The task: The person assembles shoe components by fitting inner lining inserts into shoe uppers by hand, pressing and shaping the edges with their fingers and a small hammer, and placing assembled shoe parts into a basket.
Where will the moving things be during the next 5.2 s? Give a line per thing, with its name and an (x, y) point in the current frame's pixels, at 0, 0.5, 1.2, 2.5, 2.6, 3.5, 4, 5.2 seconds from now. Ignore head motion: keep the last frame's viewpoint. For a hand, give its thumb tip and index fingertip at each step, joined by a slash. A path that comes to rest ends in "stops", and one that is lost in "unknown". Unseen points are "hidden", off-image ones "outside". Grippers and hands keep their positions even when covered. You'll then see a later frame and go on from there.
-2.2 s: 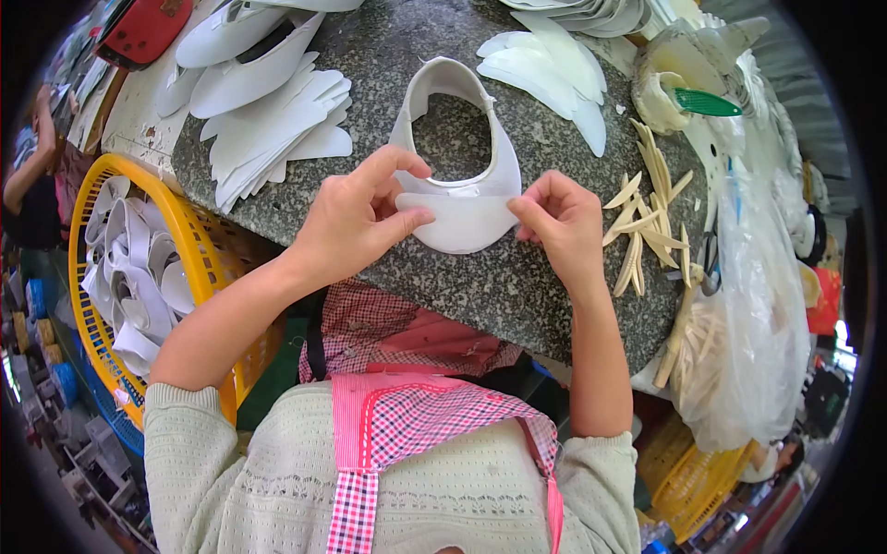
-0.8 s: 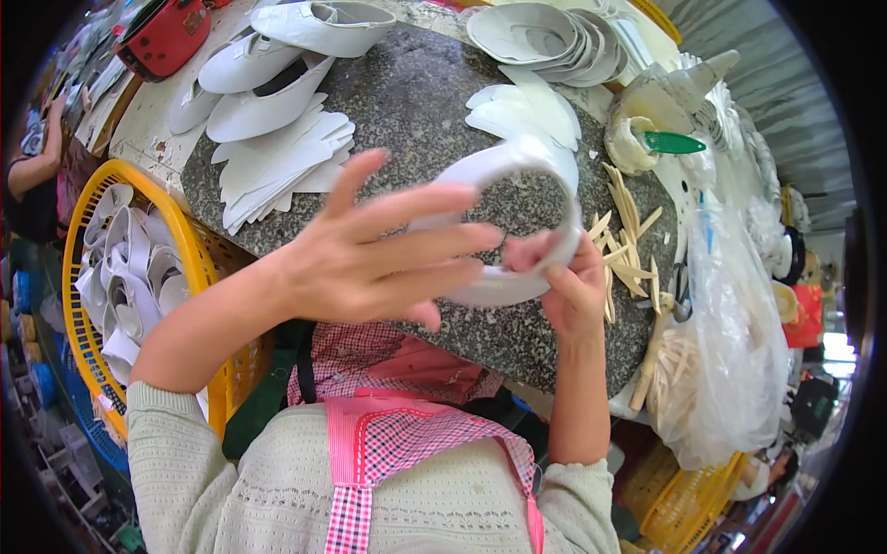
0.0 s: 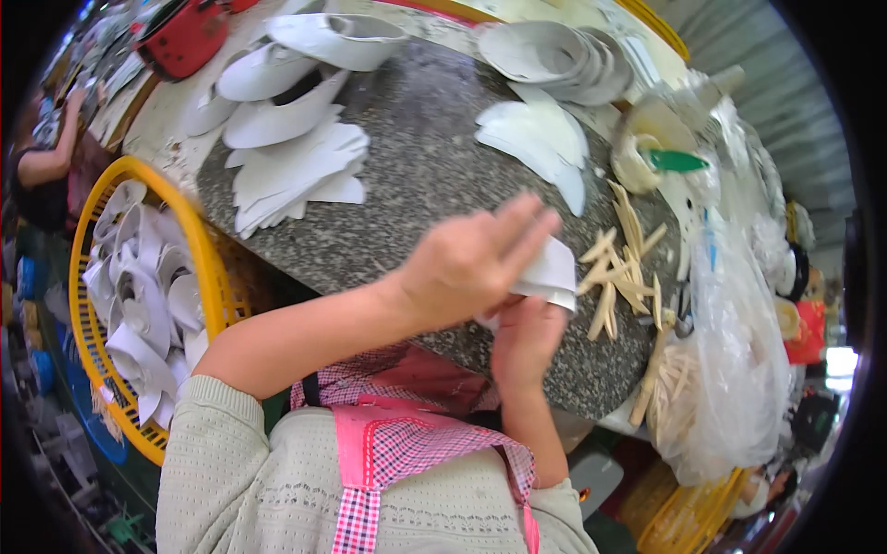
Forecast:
white shoe upper with rhinestone ornament: (543, 274) (572, 238) (552, 236) (502, 242) stops
stack of flat white inserts: (295, 169) (295, 169) (295, 169) (295, 169) (302, 169) (325, 193) (323, 173) (323, 173)
left hand: (505, 257)/(551, 215) (499, 277)/(514, 252) (443, 154)/(433, 166) (249, 177)/(260, 146) (266, 152)/(278, 111) (255, 130)/(259, 125) (127, 9)/(127, 5) (172, 31)/(178, 29)
right hand: (528, 291)/(528, 262) (555, 266)/(548, 245) (554, 278)/(551, 243) (305, 240)/(297, 183) (312, 218)/(298, 166) (341, 180)/(341, 146) (338, 228)/(325, 192) (338, 241)/(327, 220)

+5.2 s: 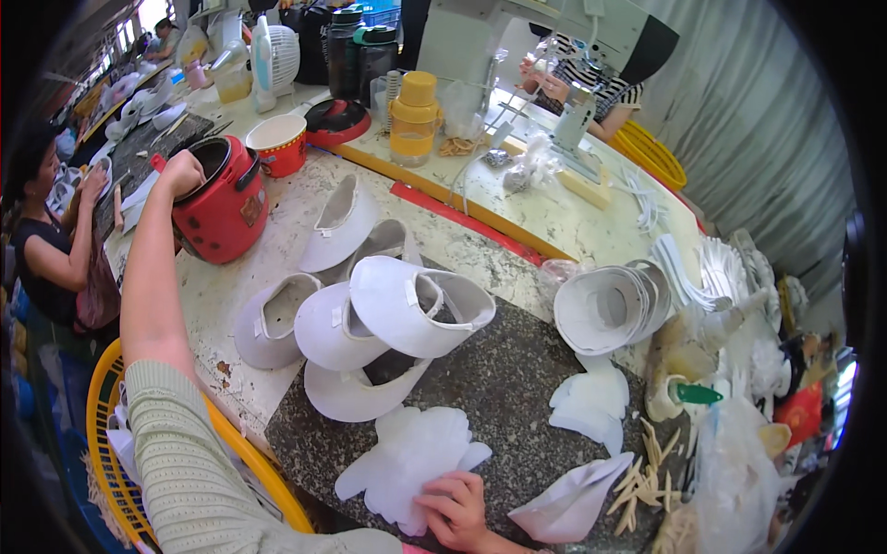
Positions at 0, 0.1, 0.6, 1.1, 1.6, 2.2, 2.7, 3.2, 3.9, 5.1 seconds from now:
white shoe upper with rhinestone ornament: (571, 501) (571, 501) (571, 501) (571, 501) (572, 502) (547, 511) (532, 540) (551, 527) (567, 506) (587, 506)
flat white heel insert: hidden (196, 180) (127, 193) (648, 502) (618, 528) (555, 528) hidden hidden (534, 530) (542, 516)
left hand: (194, 181)/(201, 179) (193, 175)/(192, 170) (115, 200)/(117, 197) (629, 522)/(645, 519) (539, 521)/(548, 489) (494, 520)/(510, 515) (496, 529)/(502, 524) (489, 521)/(506, 516) (493, 519)/(528, 513) (527, 484)/(552, 480)
right hand: (427, 507)/(420, 497) (424, 507)/(418, 497) (431, 500)/(427, 494) (613, 514)/(649, 461) (585, 537)/(601, 534) (545, 536)/(551, 529) (534, 525)/(543, 514) (531, 526)/(535, 514) (552, 508)/(567, 496) (538, 525)/(548, 501)

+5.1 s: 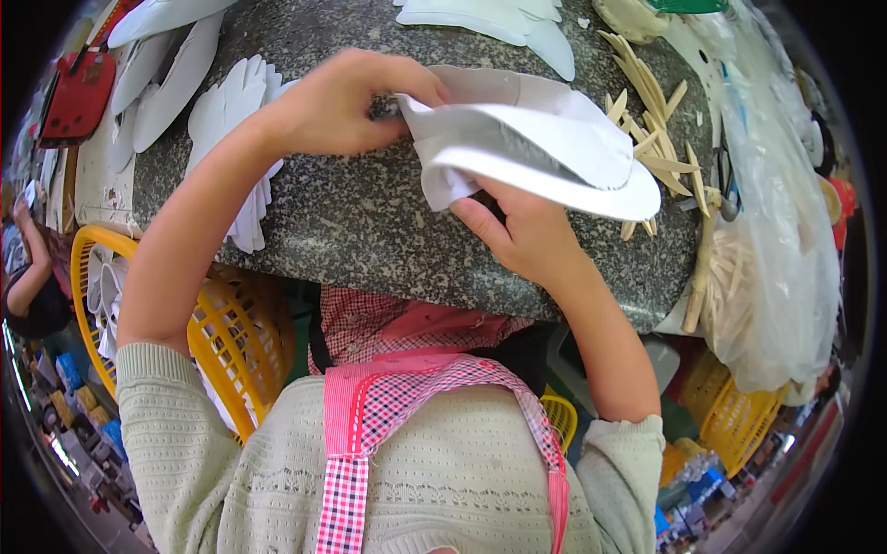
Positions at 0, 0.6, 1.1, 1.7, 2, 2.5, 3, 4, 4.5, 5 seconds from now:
white shoe upper with rhinestone ornament: (527, 143) (395, 122) (395, 142) (394, 153) (395, 157) (397, 147) (432, 131) (499, 130) (433, 162) (434, 185)
flat white heel insert: (460, 184) (413, 168) (422, 171) (417, 187) (419, 190) (431, 182) hidden hidden hidden hidden
thin beige strip: hidden hidden hidden hidden hidden hidden hidden hidden (638, 70) (422, 274)
left hand: (387, 113)/(430, 96) (370, 220)/(383, 193) (397, 229)/(412, 190) (383, 249)/(395, 217) (381, 250)/(393, 213) (378, 242)/(384, 217) (442, 228)/(420, 119) (428, 181)/(441, 141) (373, 200)/(392, 180) (348, 211)/(370, 186)
right hand: (462, 207)/(461, 153) (427, 195)/(442, 161) (445, 153)/(451, 144) (460, 202)/(433, 183) (470, 202)/(442, 178) (481, 210)/(447, 188) (515, 177)/(501, 100) (635, 133)/(632, 109) (651, 104)/(650, 96) (498, 269)/(472, 253)

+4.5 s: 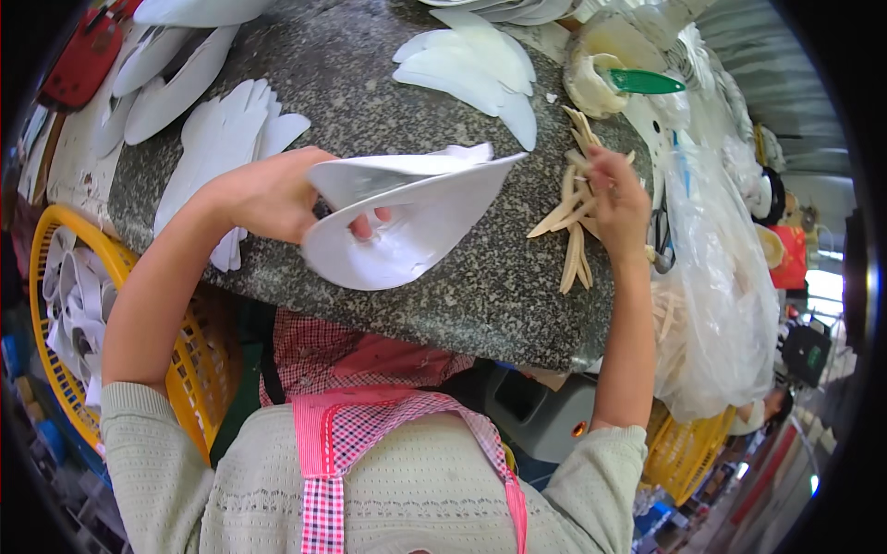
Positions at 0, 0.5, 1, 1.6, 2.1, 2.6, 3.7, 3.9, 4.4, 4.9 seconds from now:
white shoe upper with rhinestone ornament: (402, 215) (401, 235) (374, 244) (389, 224) (379, 229) (411, 201) (443, 236) (454, 237) (455, 182) (393, 117)
thin beige strip: (588, 143) (389, 311) (382, 277) (376, 245) (385, 239) (393, 233) (392, 227) hidden hidden hidden
left hand: (346, 242)/(365, 226) (320, 249)/(342, 229) (319, 264)/(344, 253) (318, 281)/(355, 253) (317, 268)/(360, 236) (335, 260)/(357, 256) (334, 284)/(359, 260) (346, 293)/(358, 277) (387, 250)/(388, 224) (326, 187)/(364, 110)
right hand: (595, 172)/(595, 166) (454, 310)/(436, 296) (397, 258)/(389, 244) (396, 235)/(398, 225) (394, 241)/(393, 226) (415, 225)/(412, 215) (411, 253)/(406, 227) (422, 266)/(412, 226) (453, 227)/(450, 204) (464, 186)/(458, 108)

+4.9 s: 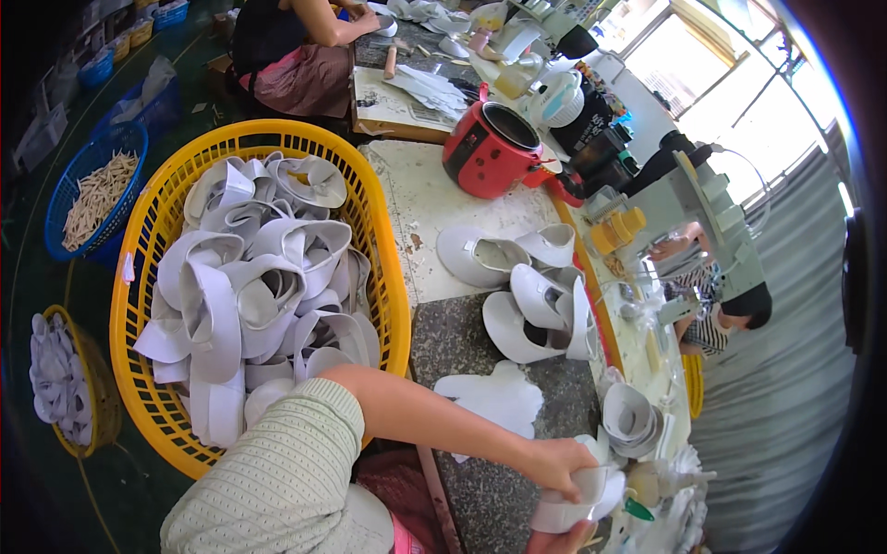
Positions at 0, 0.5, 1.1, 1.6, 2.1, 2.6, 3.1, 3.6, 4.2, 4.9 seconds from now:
white shoe upper with rhinestone ornament: (585, 492) (574, 508) (565, 530) (558, 532) (551, 522) (536, 525) (556, 527) (542, 515) (553, 534) (580, 497)
left hand: (575, 505)/(589, 489) (569, 527)/(589, 504) (544, 528)/(555, 516) (536, 538)/(550, 524) (524, 524)/(542, 521) (510, 530)/(517, 527) (524, 532)/(532, 520) (512, 531)/(526, 522) (516, 548)/(516, 541) (541, 526)/(539, 519)
right hand: (580, 522)/(586, 492) (586, 524)/(585, 498) (554, 533)/(573, 518) (556, 539)/(567, 518) (547, 531)/(555, 516) (540, 532)/(547, 515) (532, 537)/(549, 528) (541, 539)/(549, 523) (548, 548)/(566, 535) (560, 523)/(565, 514)

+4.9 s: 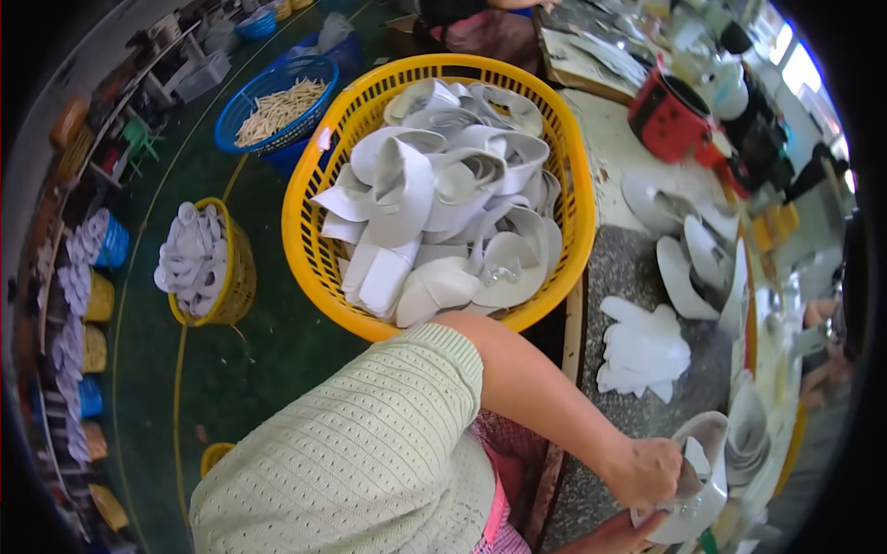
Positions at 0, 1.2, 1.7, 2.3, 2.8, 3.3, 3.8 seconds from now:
white shoe upper with rhinestone ornament: (690, 482) (650, 491) (633, 503) (630, 506) (630, 517) (620, 524) (657, 524)
left hand: (641, 502)/(643, 493) (611, 501)/(634, 490) (614, 502)/(625, 497) (603, 485)/(618, 488) (649, 500)/(644, 502) (645, 519)/(639, 521) (645, 521)/(667, 513)
right hand: (657, 510)/(663, 504) (638, 520)/(644, 508) (635, 514)/(644, 503) (629, 518)/(643, 505) (624, 521)/(634, 510) (625, 546)/(637, 513) (632, 542)/(651, 521)

